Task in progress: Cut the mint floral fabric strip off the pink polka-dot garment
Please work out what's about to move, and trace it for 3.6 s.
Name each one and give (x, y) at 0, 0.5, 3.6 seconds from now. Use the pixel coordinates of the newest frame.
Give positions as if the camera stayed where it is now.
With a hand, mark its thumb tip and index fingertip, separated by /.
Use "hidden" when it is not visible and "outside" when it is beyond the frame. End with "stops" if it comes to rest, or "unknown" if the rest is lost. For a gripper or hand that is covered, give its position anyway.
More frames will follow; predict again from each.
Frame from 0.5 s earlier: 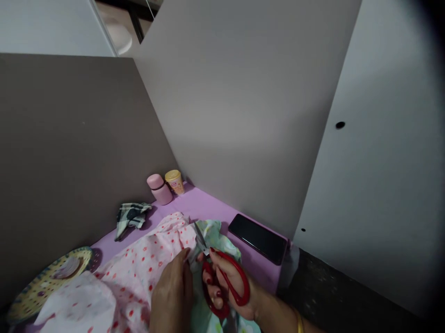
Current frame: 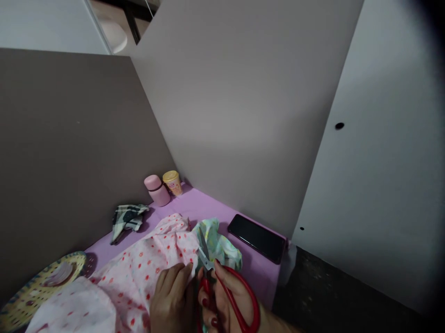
red-handled scissors: (218, 285) (219, 298) (246, 316)
pink polka-dot garment: (125, 280) (121, 287) (127, 295)
left hand: (191, 279)/(193, 270) (188, 298)/(198, 288) (199, 321)/(204, 298)
right hand: (214, 257)/(200, 283) (214, 263)/(201, 292) (226, 295)/(221, 300)

